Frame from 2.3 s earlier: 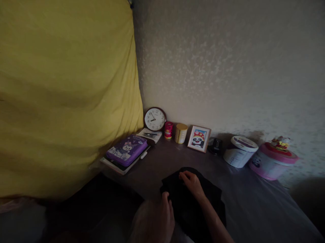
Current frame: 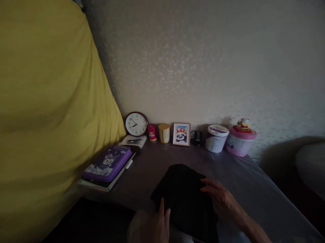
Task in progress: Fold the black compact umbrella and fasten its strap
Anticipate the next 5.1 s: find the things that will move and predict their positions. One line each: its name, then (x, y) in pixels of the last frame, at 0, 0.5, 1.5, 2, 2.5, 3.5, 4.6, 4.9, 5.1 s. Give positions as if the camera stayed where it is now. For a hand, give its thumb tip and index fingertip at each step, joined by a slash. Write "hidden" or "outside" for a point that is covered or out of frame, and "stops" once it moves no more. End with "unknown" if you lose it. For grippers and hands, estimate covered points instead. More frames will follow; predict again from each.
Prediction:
right hand: (210, 191)/(201, 191) (206, 198)/(203, 202) (172, 170)/(170, 171) (168, 174)/(167, 174) (167, 176)/(166, 176) (177, 166)/(175, 166) (214, 208)/(205, 206) (213, 211)/(206, 209) (212, 210)/(207, 209)

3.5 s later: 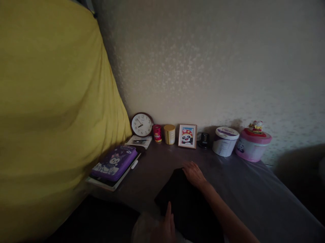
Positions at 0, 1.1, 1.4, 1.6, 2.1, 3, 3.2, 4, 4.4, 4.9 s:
black compact umbrella: (187, 203) (190, 208) (190, 208) (190, 208) (190, 210) (186, 206) (186, 205) (186, 205) (187, 205) (189, 208)
left hand: (168, 216)/(170, 203) (170, 217)/(170, 203) (169, 216)/(170, 203) (168, 216)/(169, 203) (169, 217)/(170, 202) (166, 216)/(163, 204) (170, 216)/(164, 197) (170, 218)/(172, 203) stops
right hand: (183, 169)/(181, 169) (223, 218)/(213, 214) (222, 221)/(215, 218) (221, 220)/(215, 218) (197, 190)/(192, 189) (173, 184)/(170, 184) (172, 184)/(170, 185) (180, 188)/(176, 185) (182, 171)/(179, 170) (183, 175)/(180, 175)

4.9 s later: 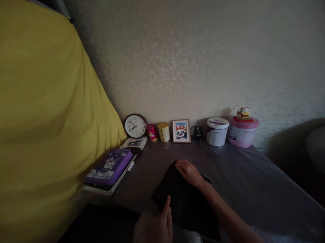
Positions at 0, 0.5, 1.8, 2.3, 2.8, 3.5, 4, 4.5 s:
black compact umbrella: (185, 198) (184, 196) (180, 196) stops
left hand: (166, 210)/(169, 196) (167, 211)/(167, 197) (165, 212)/(169, 197) (163, 210)/(161, 197) (165, 214)/(169, 193) (165, 215)/(169, 198) stops
right hand: (177, 168)/(175, 168) (218, 199)/(210, 194) (181, 177)/(176, 176) (170, 178)/(168, 179) (169, 179)/(168, 180) (181, 177)/(177, 175) (171, 186)/(168, 185) (196, 168)/(194, 165)

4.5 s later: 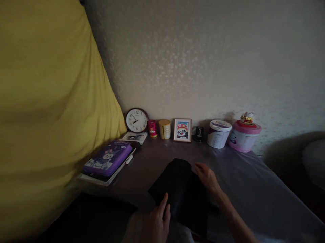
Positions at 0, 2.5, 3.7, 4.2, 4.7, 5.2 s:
left hand: (166, 207)/(167, 194) (167, 207)/(162, 195) (164, 205)/(161, 201) (162, 204)/(155, 191) unknown
right hand: (196, 168)/(194, 165) (178, 167)/(180, 165) (182, 167)/(178, 163) (166, 183)/(163, 183) (181, 166)/(178, 163) (206, 187)/(203, 187)

